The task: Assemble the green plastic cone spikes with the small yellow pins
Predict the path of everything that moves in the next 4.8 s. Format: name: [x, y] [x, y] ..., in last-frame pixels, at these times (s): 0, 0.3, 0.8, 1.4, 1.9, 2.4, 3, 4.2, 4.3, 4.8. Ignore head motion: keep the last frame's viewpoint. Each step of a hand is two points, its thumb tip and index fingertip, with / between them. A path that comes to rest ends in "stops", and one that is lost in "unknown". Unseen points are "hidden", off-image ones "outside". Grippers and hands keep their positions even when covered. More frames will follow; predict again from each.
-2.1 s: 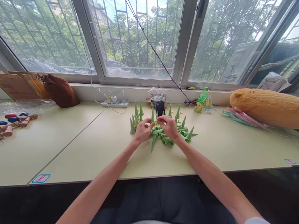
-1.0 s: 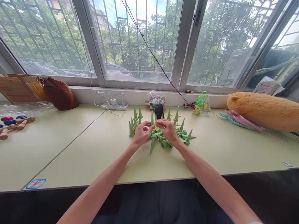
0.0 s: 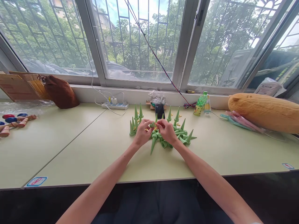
left hand: [154, 127]/[156, 124] [152, 123]/[152, 124] [155, 122]/[155, 133] [158, 128]/[154, 131] [154, 122]/[154, 129] [152, 121]/[157, 135] [156, 124]/[156, 124] [151, 119]/[151, 135] [150, 119]/[152, 135] [152, 121]/[155, 134]
right hand: [157, 124]/[156, 126] [161, 121]/[159, 123] [158, 123]/[157, 125] [159, 122]/[158, 125] [162, 120]/[161, 123] [159, 123]/[157, 125] [160, 121]/[159, 123] [157, 123]/[156, 124] stops

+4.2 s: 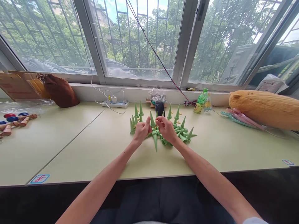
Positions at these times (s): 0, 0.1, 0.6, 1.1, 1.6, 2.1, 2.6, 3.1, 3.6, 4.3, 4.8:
left hand: [151, 117]/[151, 133] [150, 117]/[152, 133] [152, 119]/[155, 132] [160, 128]/[156, 131] [159, 127]/[154, 128] [151, 119]/[157, 133] [154, 121]/[153, 129] [157, 125]/[157, 123] [156, 122]/[156, 121] [155, 121]/[157, 130] [159, 127]/[155, 127]
right hand: [157, 121]/[156, 122] [157, 121]/[155, 122] [158, 121]/[155, 121] [159, 119]/[158, 119] [159, 118]/[159, 119] [158, 121]/[157, 120] [159, 119]/[158, 119] [158, 120]/[157, 120] [163, 117]/[161, 117] [159, 119]/[158, 119] [160, 119]/[159, 118]

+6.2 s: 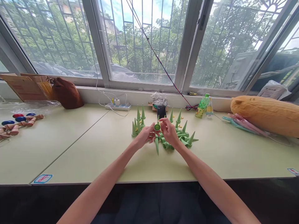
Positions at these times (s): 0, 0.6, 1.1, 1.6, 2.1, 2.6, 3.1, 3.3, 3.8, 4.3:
left hand: [156, 123]/[159, 133] [160, 128]/[160, 128] [159, 129]/[161, 126] [155, 121]/[157, 136] [159, 126]/[157, 134] [160, 130]/[157, 127] [160, 129]/[157, 126] [160, 129]/[157, 125] [155, 121]/[156, 131] [155, 122]/[160, 133]

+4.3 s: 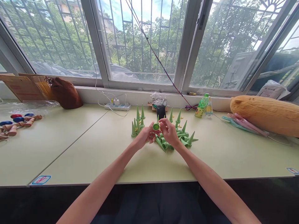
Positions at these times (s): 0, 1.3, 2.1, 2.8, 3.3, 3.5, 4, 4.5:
left hand: [155, 122]/[160, 133] [155, 122]/[157, 135] [160, 129]/[155, 133] [161, 130]/[158, 125] [154, 121]/[159, 134] [155, 122]/[160, 134] [160, 129]/[156, 133] [157, 131]/[161, 127]

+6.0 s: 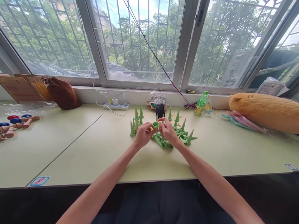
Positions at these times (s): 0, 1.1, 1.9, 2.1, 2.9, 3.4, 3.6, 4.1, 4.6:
green plastic cone spike: [155, 126] [154, 125] [155, 126] [154, 127] [153, 131] stops
right hand: [158, 122]/[157, 123] [159, 123]/[158, 122] [158, 124]/[158, 122] [158, 124]/[157, 123] [157, 124]/[157, 126] [156, 126]/[158, 129] stops

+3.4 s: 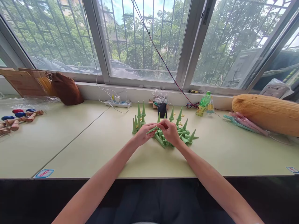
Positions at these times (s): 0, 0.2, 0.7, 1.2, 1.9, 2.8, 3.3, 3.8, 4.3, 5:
green plastic cone spike: [153, 129] [153, 129] [153, 130] [153, 129] [151, 124] [146, 125] [146, 125] [146, 126] [148, 128] [149, 128]
left hand: [158, 125]/[160, 126] [158, 125]/[160, 126] [158, 125]/[160, 125] [158, 124]/[160, 124] [153, 126]/[152, 122] [148, 122]/[149, 125] [150, 123]/[150, 126] [151, 124]/[151, 126] [152, 126]/[153, 127] [153, 127]/[152, 128]
right hand: [158, 124]/[159, 127] [158, 125]/[160, 127] [157, 124]/[160, 127] [158, 124]/[160, 127] [161, 121]/[162, 125] [157, 123]/[155, 123] [156, 125]/[154, 127] [162, 122]/[162, 125] [165, 124]/[167, 126] [163, 122]/[165, 124]

